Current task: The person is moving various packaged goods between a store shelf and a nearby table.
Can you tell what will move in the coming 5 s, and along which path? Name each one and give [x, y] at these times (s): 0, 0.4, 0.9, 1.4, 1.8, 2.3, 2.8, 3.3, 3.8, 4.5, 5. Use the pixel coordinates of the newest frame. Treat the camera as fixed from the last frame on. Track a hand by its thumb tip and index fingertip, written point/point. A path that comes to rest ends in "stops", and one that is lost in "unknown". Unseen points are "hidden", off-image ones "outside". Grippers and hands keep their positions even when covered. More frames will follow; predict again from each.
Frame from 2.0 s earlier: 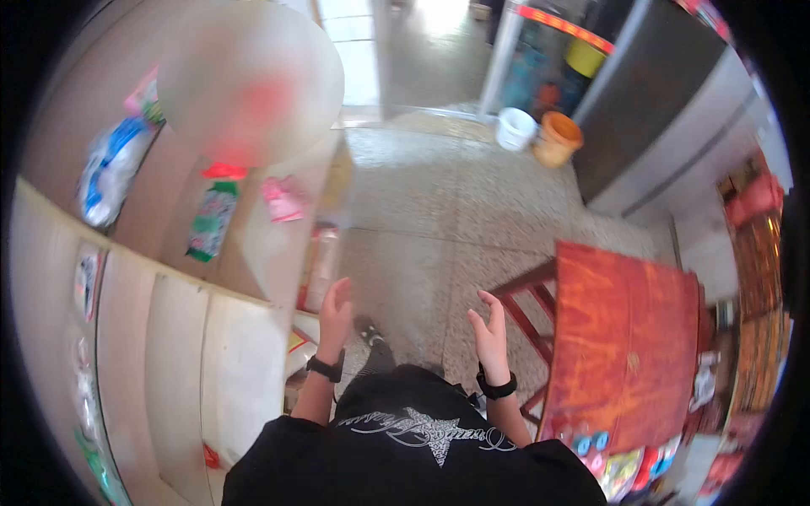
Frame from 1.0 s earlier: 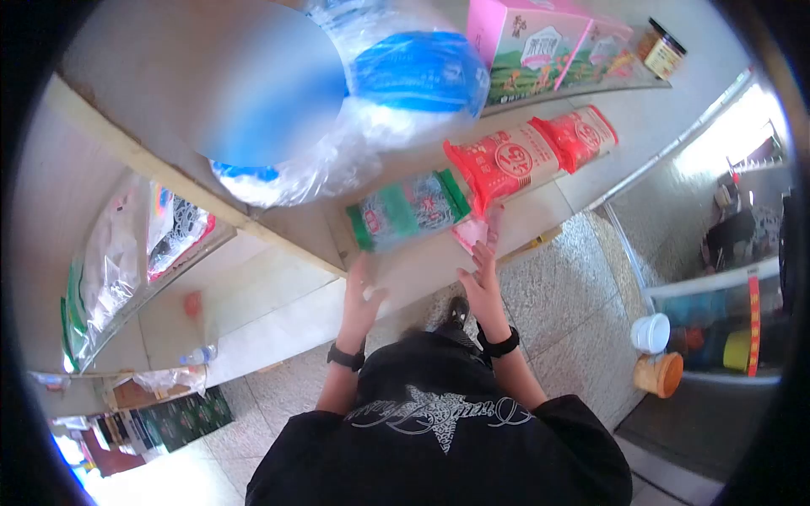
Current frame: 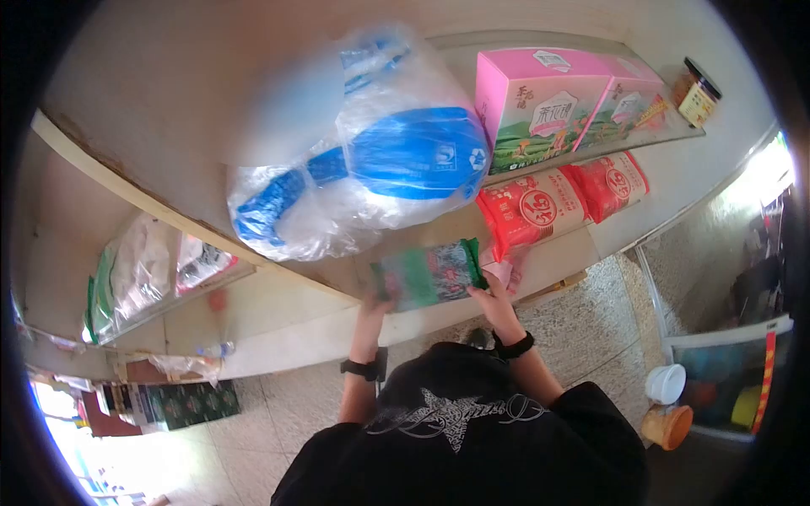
green plastic packet: [428, 275] [453, 308] [515, 404] outside outside outside stops
left hand: [393, 300]/[394, 283] [406, 327]/[411, 301] [468, 389]/[489, 367] outside outside outside outside [492, 460]/[506, 450] [404, 352]/[411, 338] [486, 261]/[479, 245] [497, 244]/[477, 226]
right hand: [467, 283]/[477, 262] [497, 321]/[505, 308] [529, 442]/[543, 433] outside outside outside outside [515, 503]/[526, 498] [485, 386]/[492, 372] [579, 252]/[582, 234] [575, 229]/[581, 211]

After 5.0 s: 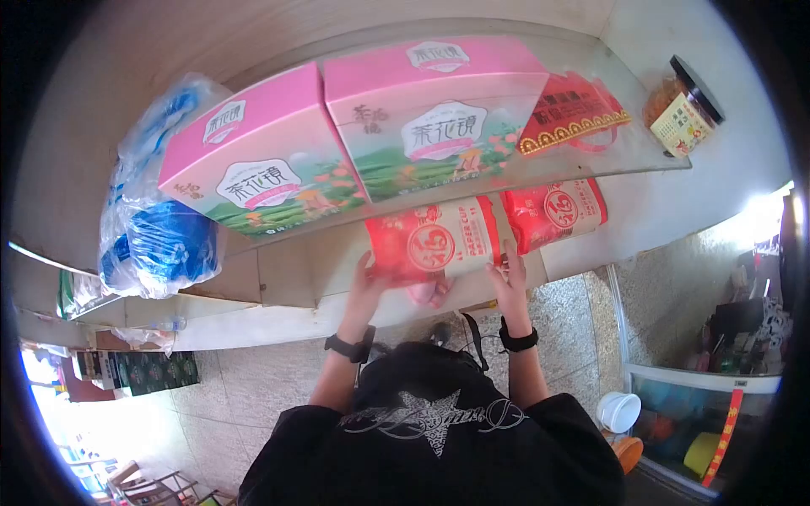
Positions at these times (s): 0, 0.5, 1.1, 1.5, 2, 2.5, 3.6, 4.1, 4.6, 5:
red paper cup pack: [433, 240] [441, 298] [394, 385] [425, 483] outside outside hidden hidden hidden hidden
left hand: [386, 270]/[373, 245] [389, 294]/[390, 268] [355, 359]/[371, 339] [409, 444]/[434, 435] outside outside [369, 414]/[382, 394] [366, 340]/[376, 324] [478, 282]/[481, 267] [522, 242]/[509, 217]
right hand: [492, 261]/[508, 239] [495, 325]/[502, 314] [424, 430]/[445, 420] outside outside outside [463, 487]/[474, 483] [474, 379]/[485, 370] [572, 288]/[580, 274] [585, 220]/[603, 206]

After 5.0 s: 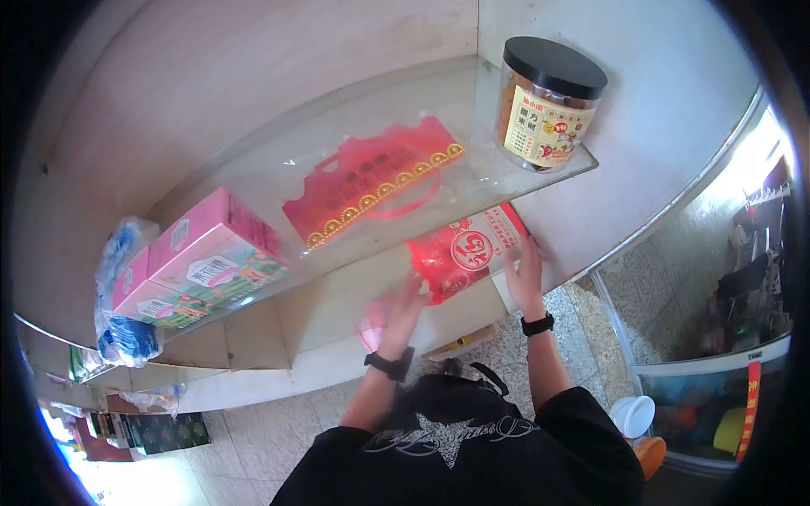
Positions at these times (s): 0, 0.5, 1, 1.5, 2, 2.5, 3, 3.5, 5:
red paper cup pack: [468, 250] [441, 307] [413, 359] [425, 437] outside outside outside outside outside
left hand: [427, 292]/[417, 269] [392, 310]/[392, 292] [368, 353]/[377, 329] [394, 415]/[412, 395] outside outside outside [382, 446]/[396, 433] [134, 386]/[107, 361]
right hand: [504, 252]/[525, 231] [489, 322]/[503, 299] [455, 398]/[474, 383] [435, 483]/[459, 480] outside outside outside outside [165, 390]/[135, 330]

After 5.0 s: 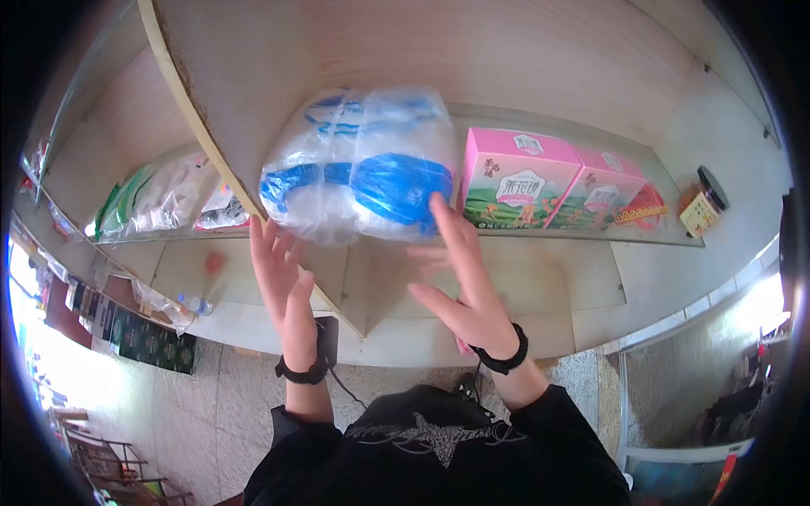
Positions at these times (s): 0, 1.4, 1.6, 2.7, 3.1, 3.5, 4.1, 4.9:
blue and white bag of disposable bowls: [361, 164] [420, 357] [517, 355] hidden hidden hidden hidden outside
left hand: [310, 267]/[254, 214] [373, 345]/[377, 321] [445, 372]/[459, 344] unknown
right hand: [415, 286]/[442, 192] [489, 381]/[498, 354] [530, 422]/[544, 399] unknown

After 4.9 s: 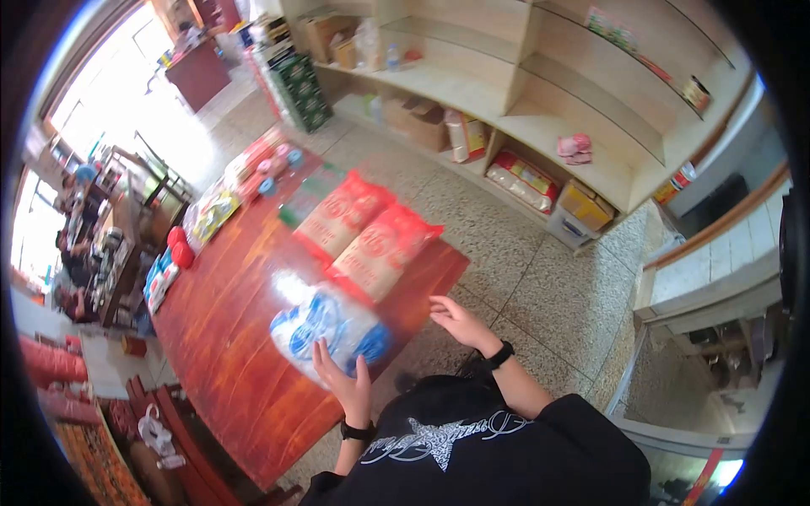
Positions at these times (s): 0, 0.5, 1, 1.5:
left hand: [359, 355]/[320, 335] [555, 280]/[548, 250] [598, 224]/[600, 206] [575, 118]/[577, 108]
right hand: [432, 313]/[430, 294] [612, 289]/[609, 279] [632, 269]/[628, 263] [618, 164]/[620, 157]

